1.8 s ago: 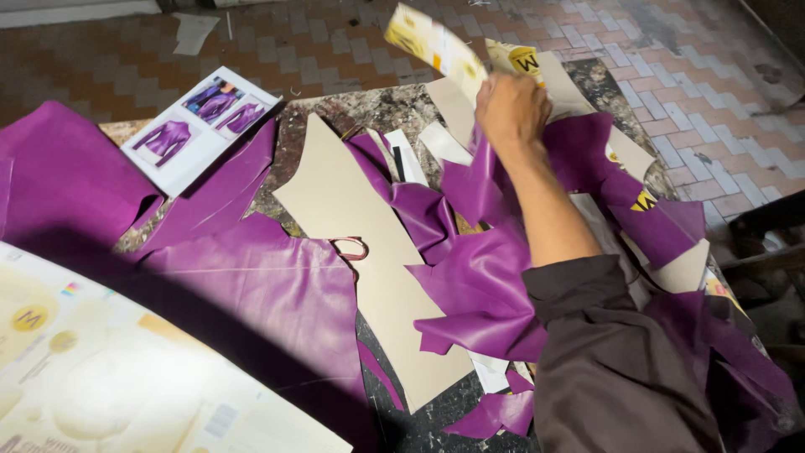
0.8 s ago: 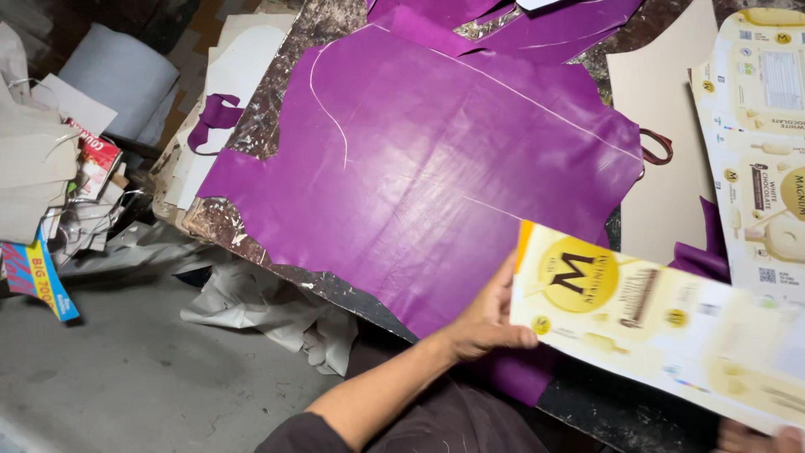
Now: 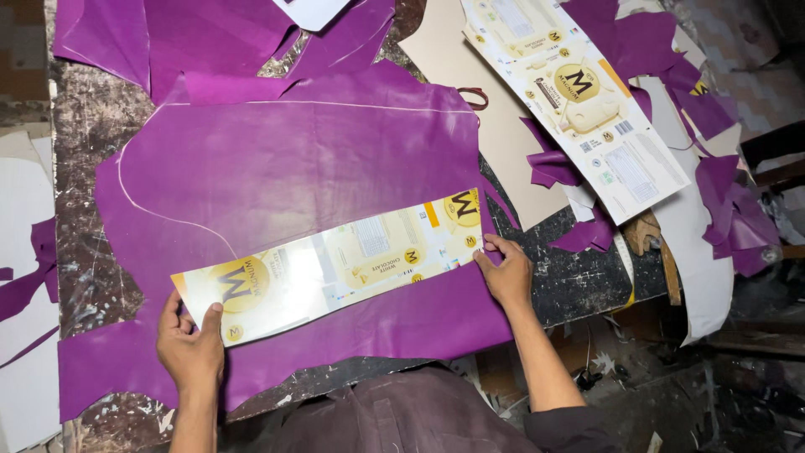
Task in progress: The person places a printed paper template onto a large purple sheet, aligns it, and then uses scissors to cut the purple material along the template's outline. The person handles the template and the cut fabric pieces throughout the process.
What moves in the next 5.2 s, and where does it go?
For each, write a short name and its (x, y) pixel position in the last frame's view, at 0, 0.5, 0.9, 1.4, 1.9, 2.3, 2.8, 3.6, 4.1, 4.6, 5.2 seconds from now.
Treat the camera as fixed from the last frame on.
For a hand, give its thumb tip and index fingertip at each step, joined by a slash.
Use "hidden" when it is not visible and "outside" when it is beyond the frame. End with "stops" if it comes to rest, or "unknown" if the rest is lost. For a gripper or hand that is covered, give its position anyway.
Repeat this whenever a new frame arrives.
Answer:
narrow printed cardboard template: (342, 267) (343, 272) (367, 264) (362, 267) (352, 270) (343, 270) (272, 383) (349, 268) (344, 271) (368, 263) (366, 266)
left hand: (217, 302)/(178, 282) (227, 303)/(188, 281) (224, 294)/(182, 274) (225, 298)/(183, 280) (297, 305)/(242, 266) (304, 306)/(243, 264) (288, 300)/(235, 264) (306, 301)/(241, 264) (306, 304)/(245, 270) stops
right hand: (474, 251)/(487, 231) (470, 235)/(488, 206) (467, 236)/(480, 207) (469, 237)/(484, 208) (490, 254)/(500, 243) (460, 270)/(457, 264) outside/(314, 448) (472, 256)/(490, 225) (473, 256)/(486, 227) (471, 260)/(491, 233) (476, 256)/(489, 234)

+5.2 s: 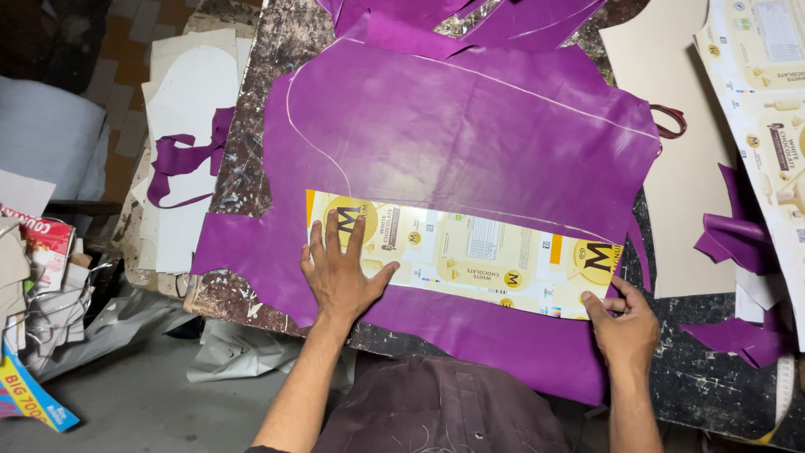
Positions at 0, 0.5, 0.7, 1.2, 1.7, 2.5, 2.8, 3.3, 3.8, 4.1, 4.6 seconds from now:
narrow printed cardboard template: (463, 253) (472, 260) (450, 260) (450, 259) (468, 260) (471, 246) (473, 246) (467, 251) (741, 93) stops
large purple leather sheet: (453, 189) (453, 189) (453, 189) (453, 189) (453, 189) (453, 189) (453, 189) (453, 189) (453, 189) (453, 189) (428, 188)
left hand: (392, 264)/(359, 218) (287, 227)/(284, 228) (289, 265)/(297, 266) (329, 282)/(307, 254) (335, 271)/(294, 227) (277, 239)/(291, 222) (314, 243)/(309, 220) (331, 247)/(321, 218) (298, 215)/(262, 181) (264, 197)/(239, 168) (314, 117)/(301, 107)
right hand: (586, 296)/(613, 278) (627, 283)/(635, 279) (616, 285)/(607, 273) (588, 317)/(609, 296) (607, 311)/(621, 294) (628, 289)/(635, 273) (594, 300)/(603, 292) (613, 263)/(600, 262) unknown

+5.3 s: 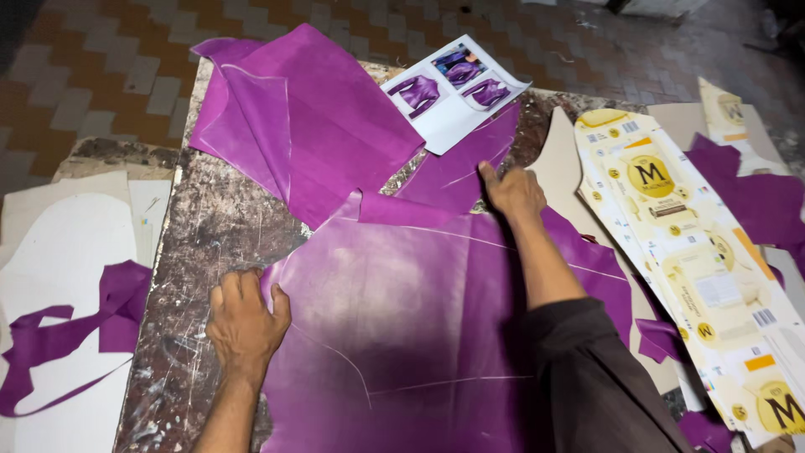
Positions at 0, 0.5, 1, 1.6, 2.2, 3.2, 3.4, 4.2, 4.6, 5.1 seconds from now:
large purple leather sheet: (434, 340) (424, 370) (415, 395) (432, 388) (422, 336) (378, 339) (381, 346) stops
rectangular purple leather piece: (455, 174) (504, 184) (481, 388) (445, 359) outside (435, 421) (434, 415) (433, 436) (441, 409) (450, 385)
left hand: (274, 290)/(256, 281) (279, 277)/(272, 274) (238, 279)/(220, 260) outside/(117, 446) (138, 420)/(103, 391) (202, 317)/(181, 306) (308, 402)/(304, 374) (327, 449)/(328, 414) (340, 410)/(343, 378) (296, 447)/(249, 402)
right hand: (480, 166)/(505, 188) (569, 124)/(590, 135) outside/(448, 391) (437, 405)/(445, 375) outside outside/(440, 439) (533, 446)/(529, 433) outside/(549, 445) outside/(559, 435) (553, 436)/(559, 420)

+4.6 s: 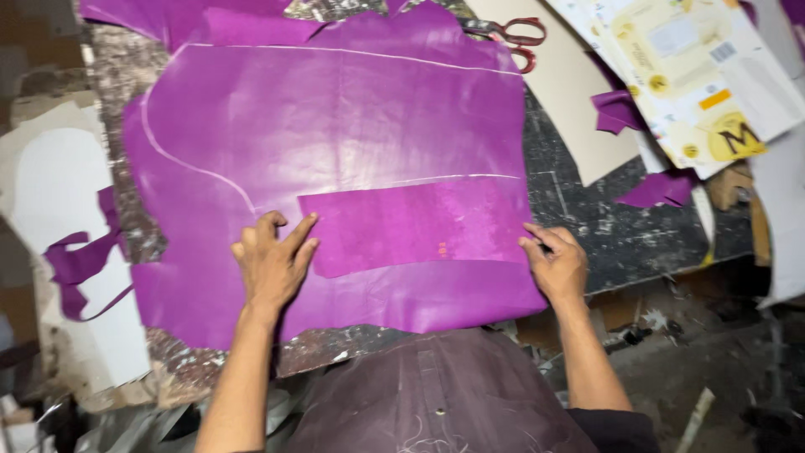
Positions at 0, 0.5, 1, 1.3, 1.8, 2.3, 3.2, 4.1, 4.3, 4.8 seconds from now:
small tapered purple leather piece: outside outside outside outside outside outside outside (369, 89) (355, 266) (357, 293)
left hand: (321, 241)/(316, 216) (294, 280)/(241, 253) (320, 249)/(314, 222) (324, 259)/(315, 231) (324, 259)/(313, 230) (320, 261)/(309, 233) (256, 248)/(219, 228) (270, 251)/(226, 236) (358, 312)/(316, 241) (306, 325)/(308, 314)
right hand: (520, 239)/(526, 223) (525, 229)/(530, 216) (525, 235)/(530, 221) (522, 239)/(528, 225) (543, 232)/(540, 218) (530, 242)/(529, 229) (470, 123)/(468, 104) (402, 36)/(389, 37) (378, 181)/(380, 180) (419, 263)/(425, 249)

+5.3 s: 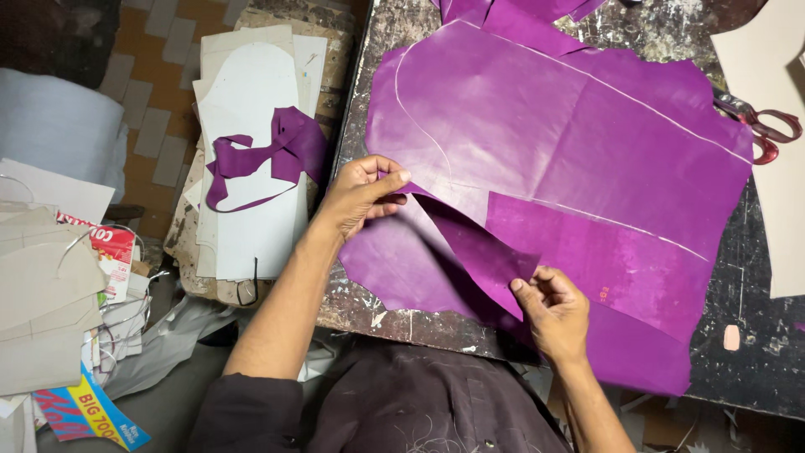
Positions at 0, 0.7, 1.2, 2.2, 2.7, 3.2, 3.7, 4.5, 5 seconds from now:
rectangular purple leather piece: (591, 262) (591, 262) (591, 262) (591, 262) (591, 262) (591, 262) (581, 263) (563, 251) (551, 248)
small tapered purple leather piece: (472, 245) (434, 229) (422, 211) stops
red-handled scissors: (755, 123) (755, 123) (755, 123) (755, 123) (737, 123) (739, 175) (714, 429) (732, 386) (770, 339)
left hand: (405, 179)/(401, 181) (416, 315)/(432, 326) (370, 243)/(368, 233) (373, 260)/(365, 251) (466, 375)/(456, 362) (578, 312)/(572, 286) (609, 304)/(595, 264) (591, 295)/(586, 258) (669, 312)/(657, 308)
right hand: (520, 282)/(526, 273) (430, 160)/(433, 124) (445, 264)/(446, 238) (768, 264)/(769, 251) (752, 141)/(752, 127) (720, 196)/(749, 211) (726, 452)/outside (714, 413)/(715, 426) (769, 380)/(778, 364)

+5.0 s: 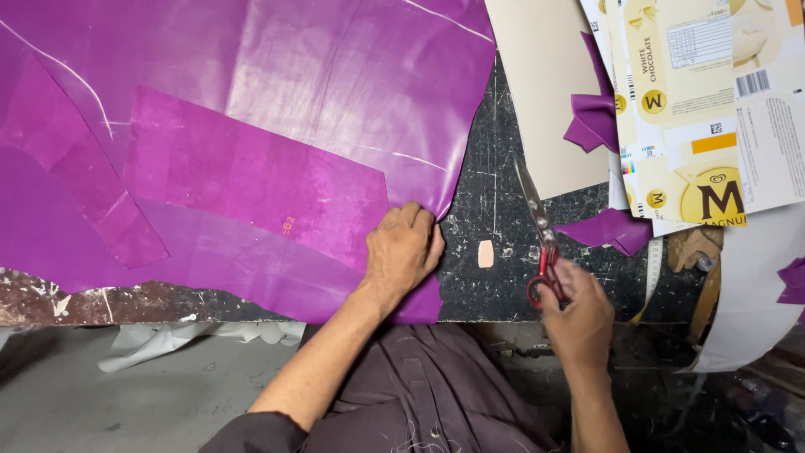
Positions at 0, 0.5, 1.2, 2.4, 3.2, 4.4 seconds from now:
rectangular purple leather piece: (258, 179) (259, 172) (307, 175) (317, 238) (351, 186) (141, 172)
small tapered purple leather piece: (82, 170) (82, 170) (82, 170) (82, 170) (52, 150) outside
left hand: (436, 227)/(425, 226) (396, 202)/(407, 171) (371, 285)/(377, 246) (232, 248)/(213, 212) (161, 212)/(121, 174) (80, 232)/(64, 200)
right hand: (535, 283)/(548, 265) (429, 229)/(435, 220) (448, 235)/(442, 216) (364, 270)/(363, 235) (390, 224)/(394, 194) (295, 217)/(292, 198)

